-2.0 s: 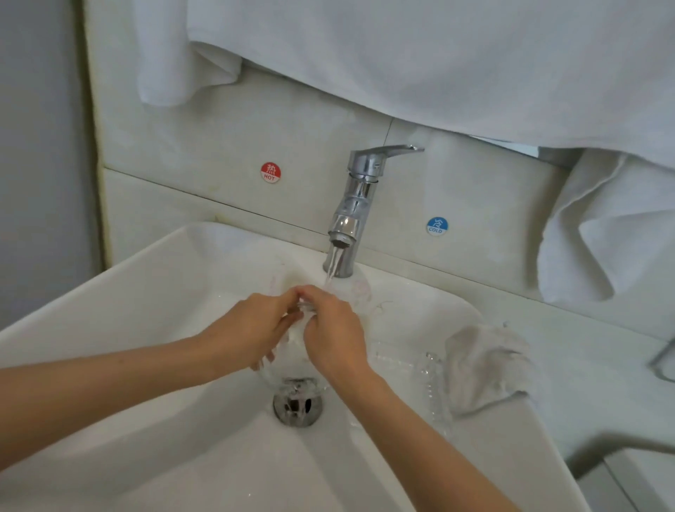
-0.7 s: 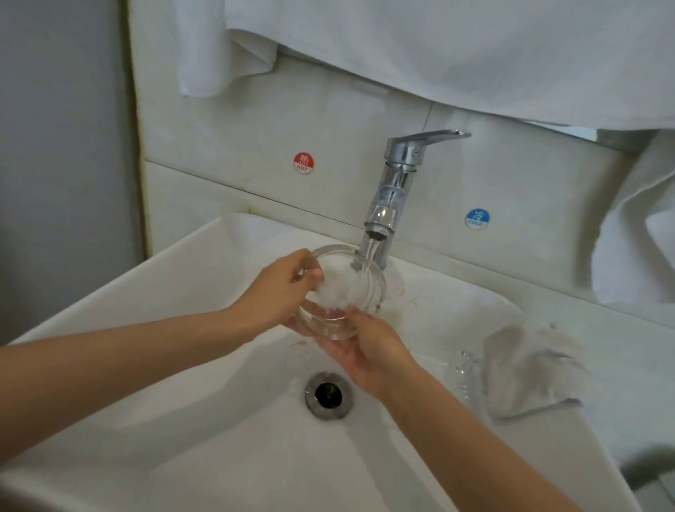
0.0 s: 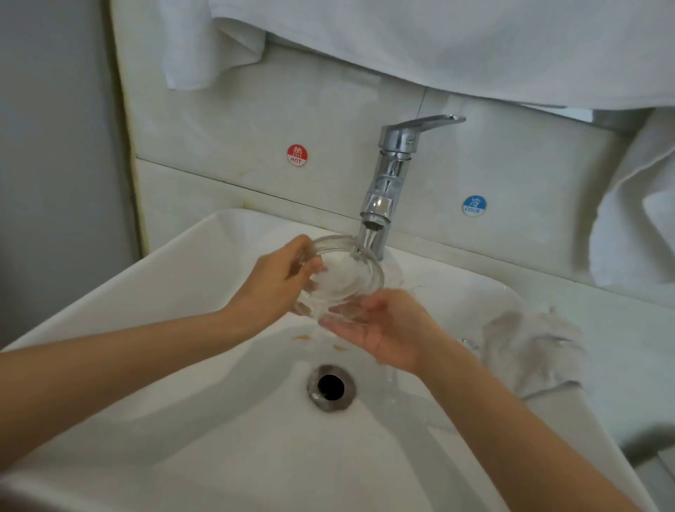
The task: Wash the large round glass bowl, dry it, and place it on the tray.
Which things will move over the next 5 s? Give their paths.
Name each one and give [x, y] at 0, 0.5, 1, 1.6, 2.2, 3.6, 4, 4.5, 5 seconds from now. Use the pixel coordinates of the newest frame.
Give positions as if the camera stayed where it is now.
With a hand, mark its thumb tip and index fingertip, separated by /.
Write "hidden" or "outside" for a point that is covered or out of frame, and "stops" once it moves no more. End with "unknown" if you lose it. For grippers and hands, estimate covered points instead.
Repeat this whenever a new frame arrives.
round clear glass bowl: [339, 278] [344, 306] [338, 309] [345, 307] [346, 311] [337, 307] [333, 301] [328, 301] [334, 308]
left hand: [317, 255]/[316, 265] [310, 296]/[336, 253] [329, 262]/[338, 287] [343, 249]/[344, 276] [346, 255]/[353, 285] [341, 252]/[338, 280] [338, 247]/[333, 275] [336, 246]/[332, 273] [342, 252]/[340, 281]
right hand: [355, 304]/[330, 301] [379, 286]/[364, 294] [355, 268]/[347, 279] [336, 268]/[352, 258] [326, 288]/[356, 265] [362, 275]/[351, 253] [353, 279]/[348, 248] [347, 288]/[345, 254] [357, 270]/[348, 274]

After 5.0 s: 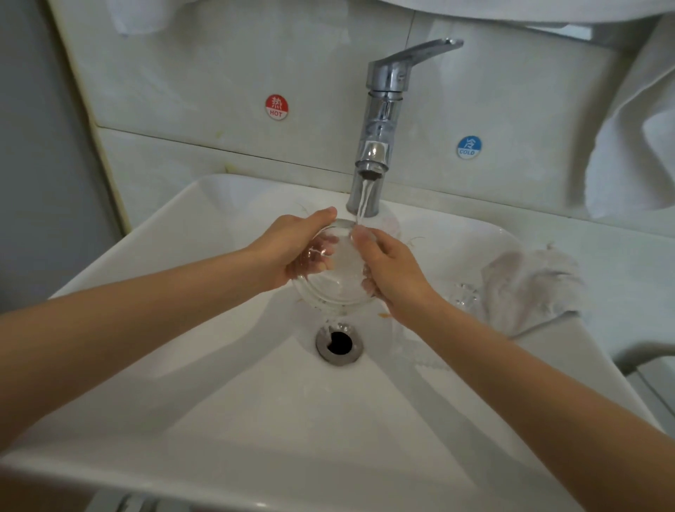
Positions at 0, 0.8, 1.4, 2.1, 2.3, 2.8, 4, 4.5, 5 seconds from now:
round clear glass bowl: [335, 266] [347, 285] [353, 263] [340, 256] [344, 268] [338, 269] [336, 268] [353, 258] [347, 261]
left hand: [337, 209]/[338, 239] [381, 253]/[355, 241] [357, 230]/[344, 234] [329, 196]/[324, 232] [337, 204]/[332, 239] [338, 202]/[332, 236] [328, 115]/[355, 69] [440, 98]/[457, 44] [338, 265]/[302, 222]
right hand: [355, 226]/[346, 231] [382, 256]/[361, 248] [386, 245]/[373, 244] [369, 202]/[357, 217] [383, 221]/[353, 246] [368, 220]/[349, 243] [365, 268]/[355, 257] [385, 253]/[375, 246] [380, 257]/[370, 248]

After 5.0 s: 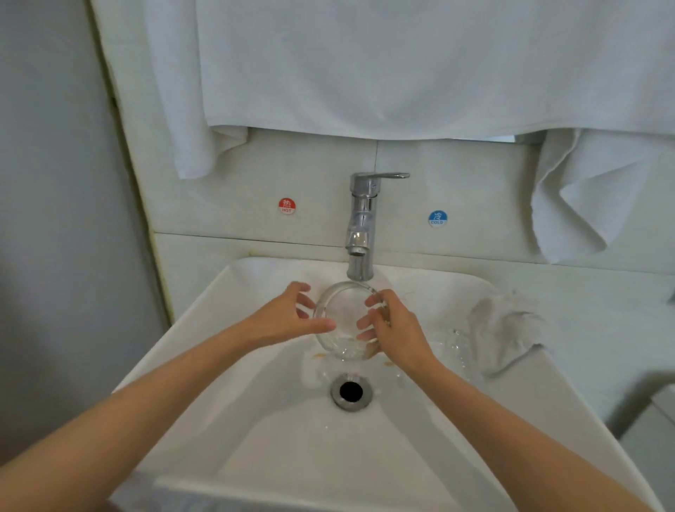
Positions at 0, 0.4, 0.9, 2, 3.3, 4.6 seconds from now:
round clear glass bowl: [349, 320] [339, 322] [343, 334] [354, 336] [350, 320] [362, 358]
small white cloth: [508, 330] [508, 330] [508, 330] [505, 333] [399, 303] [369, 324]
left hand: [341, 324]/[312, 291] [319, 339]/[330, 330] [311, 335]/[330, 329] [335, 330]/[342, 324] [326, 321]/[333, 317] [355, 347]/[360, 332]
right hand: [375, 313]/[366, 307] [359, 307]/[354, 303] [367, 330]/[369, 334] [494, 295]/[513, 270] [374, 311]/[386, 287] [369, 324]/[364, 294]

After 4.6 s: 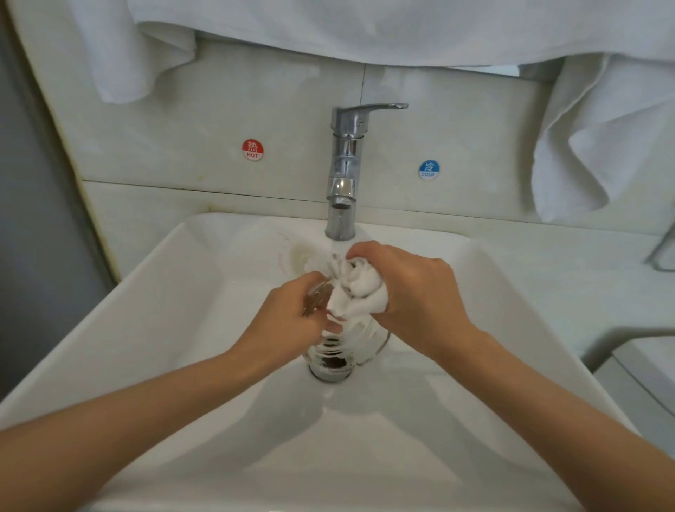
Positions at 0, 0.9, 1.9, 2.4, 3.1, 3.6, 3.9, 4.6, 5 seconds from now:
round clear glass bowl: [346, 327] [328, 335] [336, 334] [337, 341] [335, 314] [323, 299] [327, 283] [318, 275] [331, 297]
small white cloth: [355, 289] [342, 287] [347, 290] [339, 308] [354, 274] [358, 257] [377, 282] [350, 318] [375, 318]
left hand: [338, 315]/[343, 298] [306, 305]/[332, 296] [323, 318]/[327, 313] [321, 323]/[323, 324] [318, 289]/[316, 260] [302, 284]/[314, 284] [302, 274]/[311, 274] [294, 263]/[303, 262] [317, 248]/[340, 266]
right hand: [355, 289]/[349, 254] [332, 297]/[336, 253] [341, 288]/[337, 252] [337, 304]/[324, 268] [358, 280]/[362, 255] [341, 267]/[350, 241] [345, 278]/[358, 267] [332, 291]/[330, 290] [352, 300]/[357, 297]

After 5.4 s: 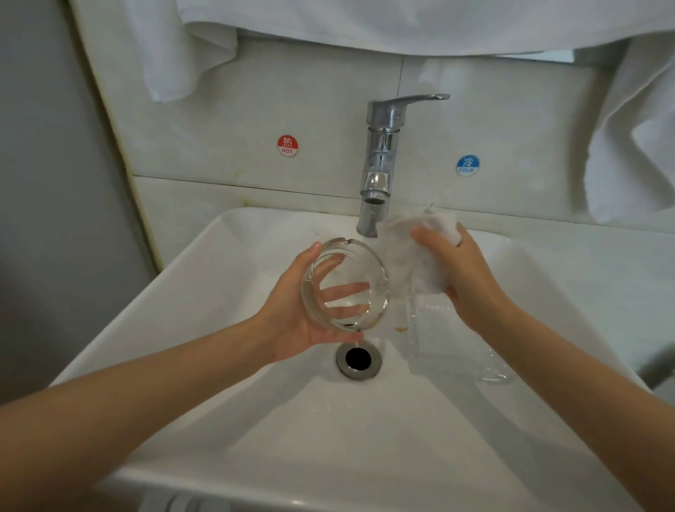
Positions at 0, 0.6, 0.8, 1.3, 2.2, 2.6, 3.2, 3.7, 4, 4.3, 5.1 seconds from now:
round clear glass bowl: [346, 285] [346, 295] [342, 294] [339, 291] [334, 292] [342, 288] [341, 298] [355, 292] [344, 286] [350, 287] [335, 292]
small white cloth: [419, 253] [365, 281] [363, 284] [373, 292] [357, 283] [366, 272] [364, 286] [404, 345] [369, 265] [394, 342] [382, 268]
left hand: [326, 247]/[358, 259] [380, 313]/[387, 275] [373, 339]/[365, 250] [366, 331]/[374, 263] [358, 327]/[380, 281] [353, 312]/[379, 277] [369, 321]/[389, 295] [384, 335]/[378, 252] [380, 315]/[373, 248] [382, 329]/[378, 263] [361, 301]/[383, 284]
right hand: [408, 225]/[417, 220] [339, 295]/[357, 253] [343, 301]/[355, 251] [356, 285]/[375, 241] [340, 307]/[329, 266] [369, 285]/[343, 276] [362, 329]/[336, 277] [357, 312]/[362, 311] [354, 294]/[349, 257] [350, 301]/[367, 321] [378, 325]/[363, 334]

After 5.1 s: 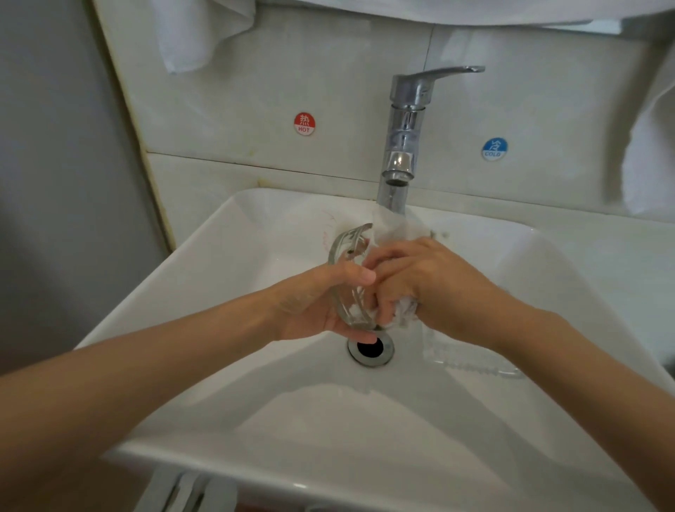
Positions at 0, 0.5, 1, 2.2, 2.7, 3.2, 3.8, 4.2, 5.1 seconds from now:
round clear glass bowl: [353, 277] [353, 282] [372, 286] [395, 286] [389, 279] [384, 284] [397, 312] [370, 309] [370, 294]
small white cloth: [401, 253] [402, 296] [384, 271] hidden [478, 318] [456, 287] [456, 252] [402, 290] [392, 249]
left hand: [380, 287]/[404, 270] [376, 275]/[399, 276] [382, 276]/[409, 282] [432, 352]/[422, 228] [361, 231]/[380, 266] [384, 247]/[366, 259] [409, 269]/[381, 282] [373, 250]/[363, 271] [364, 241]/[363, 266]
right hand: [394, 313]/[379, 321] [368, 288]/[368, 260] [384, 282]/[375, 255] unknown

